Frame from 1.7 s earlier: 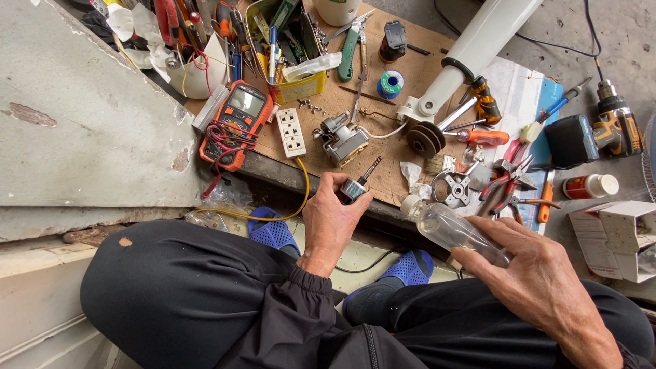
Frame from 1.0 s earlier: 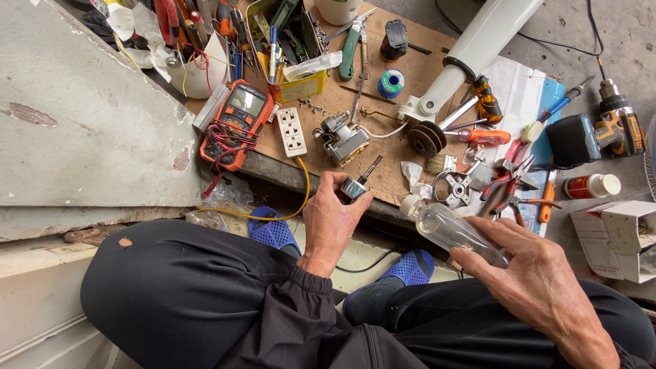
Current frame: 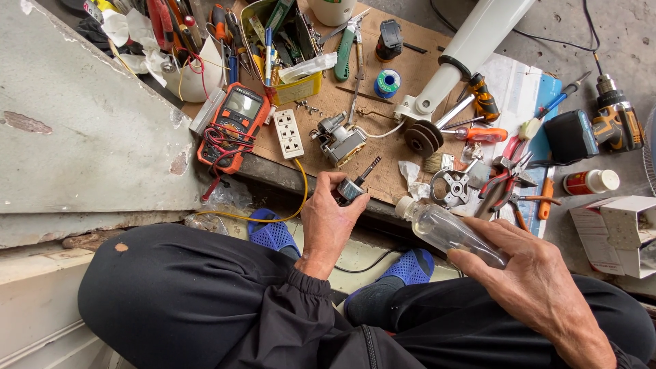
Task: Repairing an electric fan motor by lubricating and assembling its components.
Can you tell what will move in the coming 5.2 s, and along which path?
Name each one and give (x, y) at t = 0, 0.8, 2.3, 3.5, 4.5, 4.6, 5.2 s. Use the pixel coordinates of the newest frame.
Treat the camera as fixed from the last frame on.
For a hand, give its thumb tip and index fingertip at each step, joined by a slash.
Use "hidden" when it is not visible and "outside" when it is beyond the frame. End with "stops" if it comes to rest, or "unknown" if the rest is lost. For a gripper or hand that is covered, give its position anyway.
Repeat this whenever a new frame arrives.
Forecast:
metal rotor with shaft: (350, 190) (359, 174) (370, 187) (371, 186) (320, 189) (317, 189) (366, 173)
clear plastic oil bottle: (449, 233) (474, 241) (471, 234) (473, 235) (597, 80) (575, 68) (536, 73)
left hand: (365, 199)/(344, 181) (369, 192)/(352, 165) (360, 181)/(380, 181) (360, 184)/(374, 179) (315, 187)/(319, 177) (311, 186)/(315, 179) (369, 163)/(368, 160)
right hand: (456, 261)/(462, 224) (484, 273)/(489, 239) (479, 266)/(485, 228) (480, 267)/(483, 229) (550, 90)/(587, 77) (537, 80)/(577, 64) (550, 107)/(583, 92)

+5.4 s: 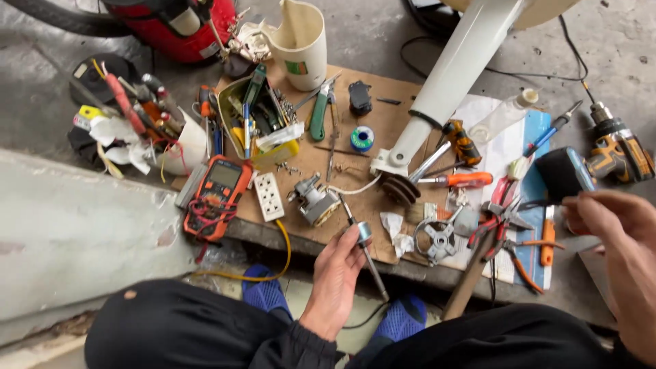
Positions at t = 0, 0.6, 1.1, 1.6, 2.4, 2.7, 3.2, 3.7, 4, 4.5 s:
metal rotor with shaft: (361, 234) (360, 235) (377, 240) (375, 233) (384, 228) (389, 234) (388, 227) stops
fan motor stator with copper windings: (315, 201) (315, 201) (315, 201) (315, 201) (315, 201) (315, 201) (321, 192) (322, 193) (320, 194) (338, 199)
left hand: (351, 235)/(360, 229) (352, 246)/(357, 242) (381, 239)/(375, 241) (383, 228)/(367, 236) (382, 241)/(372, 247) (309, 228)/(291, 228) (330, 211)/(302, 173) (335, 206)/(307, 173) (331, 204)/(308, 179) (326, 190)/(326, 193)
right hand: (581, 207)/(575, 197) (431, 302)/(421, 300) (463, 286)/(466, 274) (483, 279)/(488, 271) (421, 272)/(428, 262) (388, 262)/(393, 250) (414, 256)/(415, 243) (496, 139)/(524, 132) (473, 124)/(505, 111) (477, 139)/(498, 124)

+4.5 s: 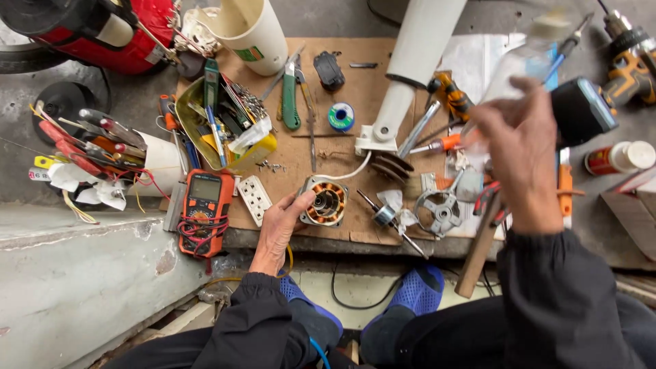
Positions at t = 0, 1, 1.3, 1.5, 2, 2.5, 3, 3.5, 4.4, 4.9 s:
clear plastic oil bottle: (518, 77) (367, 232) (360, 222) (356, 221) (357, 224) (361, 225) (361, 225) (361, 228) (362, 234) (365, 234)
right hand: (475, 113)/(504, 83) (371, 245)/(388, 228) (362, 232)/(385, 225) (359, 229)/(385, 226) (362, 234)/(388, 234) (365, 235)/(393, 237) (368, 236)/(387, 231) (370, 236)/(396, 238) (366, 245)/(394, 245) (368, 246)/(394, 242)

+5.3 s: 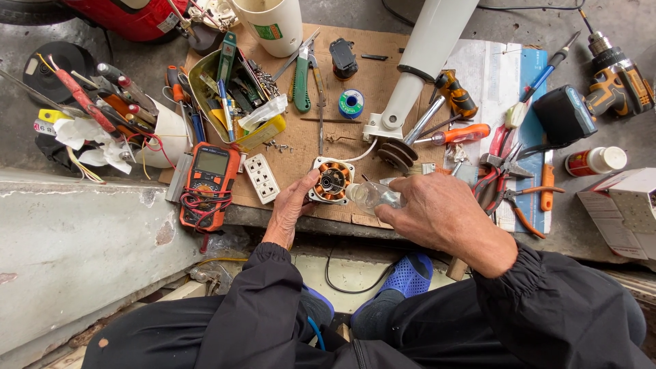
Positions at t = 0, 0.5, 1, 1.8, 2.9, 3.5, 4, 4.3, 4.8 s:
clear plastic oil bottle: (380, 197) (378, 193) (376, 194) (379, 199) (380, 197) (376, 195) (381, 197) (491, 172) (520, 22)
right hand: (380, 209)/(402, 209) (380, 207)/(399, 207) (378, 207)/(398, 208) (380, 210)/(401, 212) (383, 209)/(404, 211) (379, 207)/(400, 207) (380, 213)/(398, 203) (495, 190)/(491, 156) (486, 51)/(519, 33)

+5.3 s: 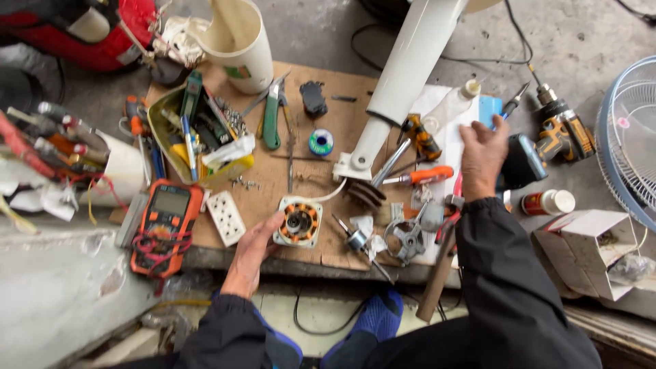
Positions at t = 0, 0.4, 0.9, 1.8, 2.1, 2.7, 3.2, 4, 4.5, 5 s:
metal rotor with shaft: (357, 241) (356, 240) (359, 235) (319, 257) (309, 243) (308, 241) (304, 240) (305, 239) (304, 237) (307, 231)
left hand: (283, 213)/(282, 213) (284, 219)/(282, 215) (287, 224)/(286, 217) (286, 224)/(286, 214) (286, 221)/(285, 214) (285, 220)/(284, 212) (287, 221)/(285, 213) (287, 223)/(285, 213) (288, 224)/(287, 214) (301, 218)/(271, 204)
right hand: (457, 127)/(495, 115) (391, 288)/(400, 278) (383, 282)/(386, 274) (361, 263)/(357, 258) (340, 244)/(338, 241) (334, 241)/(331, 237) (325, 241)/(322, 239) (325, 241)/(322, 238) (322, 239)/(320, 236) (349, 241)/(346, 233)

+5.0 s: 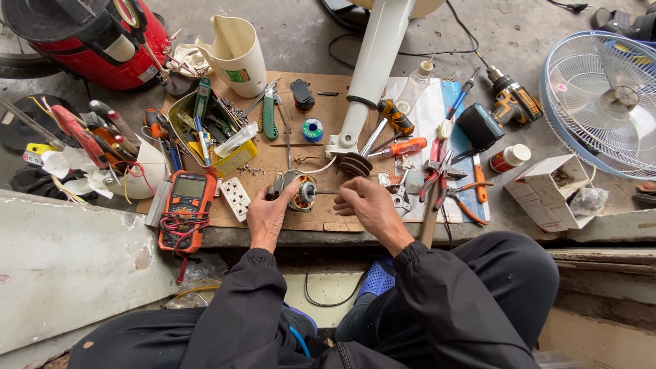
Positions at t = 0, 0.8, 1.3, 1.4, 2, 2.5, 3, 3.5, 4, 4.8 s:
crumpled white tissue: hidden (362, 200) (362, 200) (362, 200) (362, 200) (362, 200) (362, 200) (357, 199) (308, 199) (347, 194)
left hand: (302, 184)/(275, 184) (306, 194)/(267, 184) (307, 200)/(266, 185) (307, 199)/(266, 185) (305, 201)/(265, 187) stops
right hand: (342, 191)/(340, 189) (346, 206)/(341, 213) (341, 206)/(339, 218) (341, 207)/(339, 222) (345, 205)/(340, 235) (342, 211)/(336, 230) (338, 214)/(335, 218) (361, 200)/(362, 199) (306, 206)/(309, 203) (346, 188)/(346, 183)

